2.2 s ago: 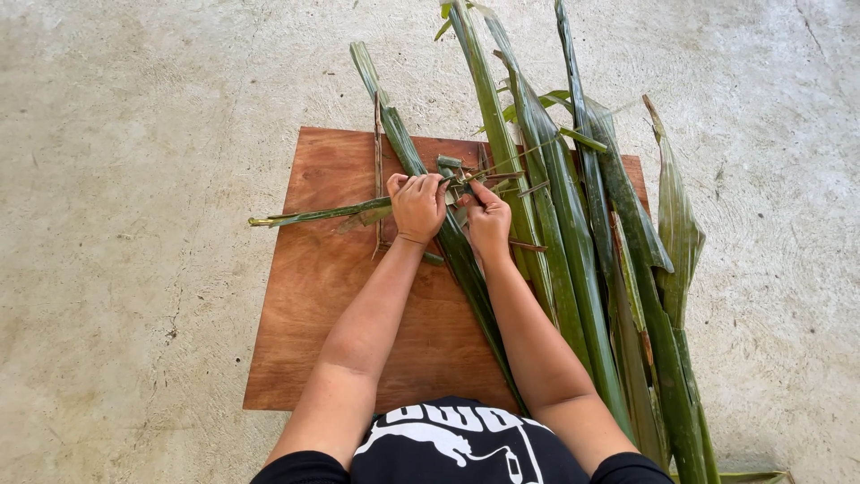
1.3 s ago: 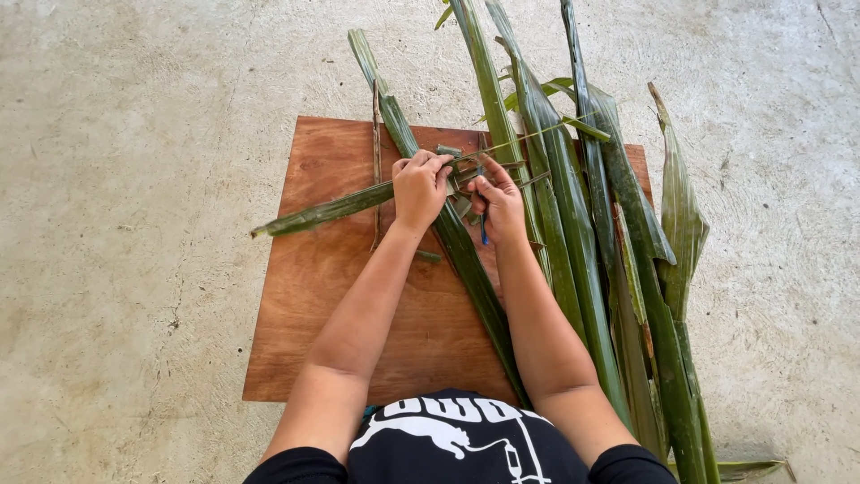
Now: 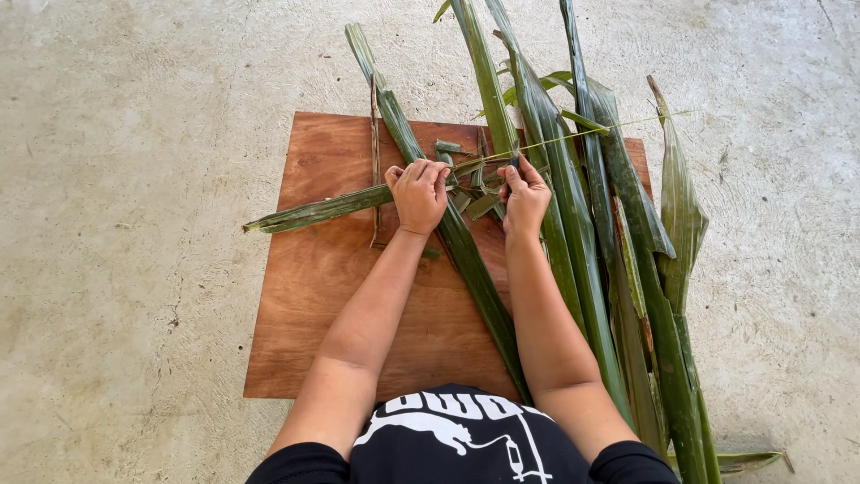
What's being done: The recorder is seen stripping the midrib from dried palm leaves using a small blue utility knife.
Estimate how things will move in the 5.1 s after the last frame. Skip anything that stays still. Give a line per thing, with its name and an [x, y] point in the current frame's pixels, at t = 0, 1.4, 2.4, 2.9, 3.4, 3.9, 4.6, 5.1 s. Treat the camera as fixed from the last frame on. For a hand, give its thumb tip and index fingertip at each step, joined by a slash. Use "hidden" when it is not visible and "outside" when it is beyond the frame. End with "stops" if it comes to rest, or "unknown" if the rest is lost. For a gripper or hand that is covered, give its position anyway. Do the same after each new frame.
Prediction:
narrow green palm leaf with thin midrib: [392, 191] [402, 181] [405, 185] [400, 181] [410, 185] [409, 172] [418, 176] [418, 180]
small blue utility knife: [512, 175] [493, 202] [480, 182] [466, 181] [493, 205] [498, 202] [469, 210] [469, 214]
left hand: [444, 167]/[445, 169] [451, 170]/[457, 164] [456, 172]/[456, 170] [450, 173]/[454, 168] [456, 185]/[453, 159] [433, 166]/[439, 161] [448, 170]/[447, 168] [445, 170]/[442, 174]
right hand: [509, 166]/[515, 152] [495, 167]/[493, 151] [480, 176]/[484, 162] [463, 180]/[465, 163] [502, 164]/[497, 154] [507, 164]/[505, 144] [463, 181]/[459, 167] [463, 183]/[454, 172]

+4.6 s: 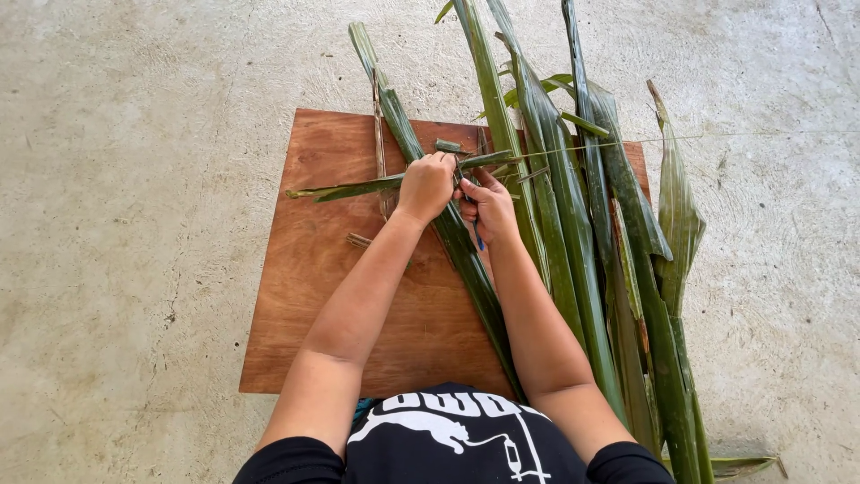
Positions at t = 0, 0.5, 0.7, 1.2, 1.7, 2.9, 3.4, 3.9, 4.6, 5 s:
small blue utility knife: [470, 210] [470, 214] [470, 213] [464, 197] [463, 198] [461, 183] [466, 178] [458, 180] [473, 179] [521, 168]
left hand: [450, 169]/[449, 167] [446, 169]/[444, 173] [446, 168]/[444, 171] [442, 173]/[445, 161] [432, 172]/[438, 156] [433, 175]/[439, 159] [430, 173]/[436, 158] [430, 173]/[432, 157] [436, 173]/[443, 163] [424, 172]/[432, 161]
right hand: [464, 180]/[461, 166] [465, 183]/[456, 171] [465, 182]/[457, 170] [457, 185]/[454, 185] [460, 190]/[450, 186] [464, 188]/[451, 172] [465, 182]/[462, 170] [460, 187]/[459, 167] [471, 183]/[471, 180] [519, 167]/[521, 166]

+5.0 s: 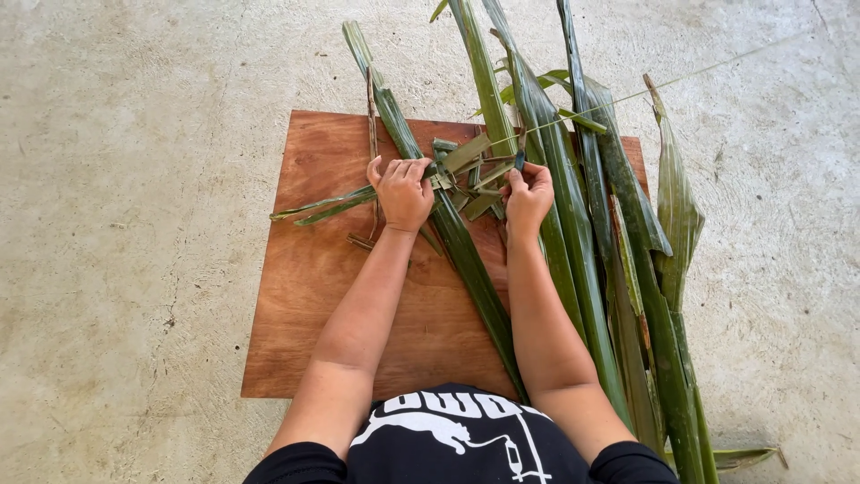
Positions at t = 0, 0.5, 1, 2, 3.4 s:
small blue utility knife: [517, 168] [450, 193] [452, 183] stops
right hand: [515, 167]/[518, 166] [452, 189]/[448, 190] [454, 187]/[456, 184] [457, 189]/[456, 190] [458, 184]/[463, 180]

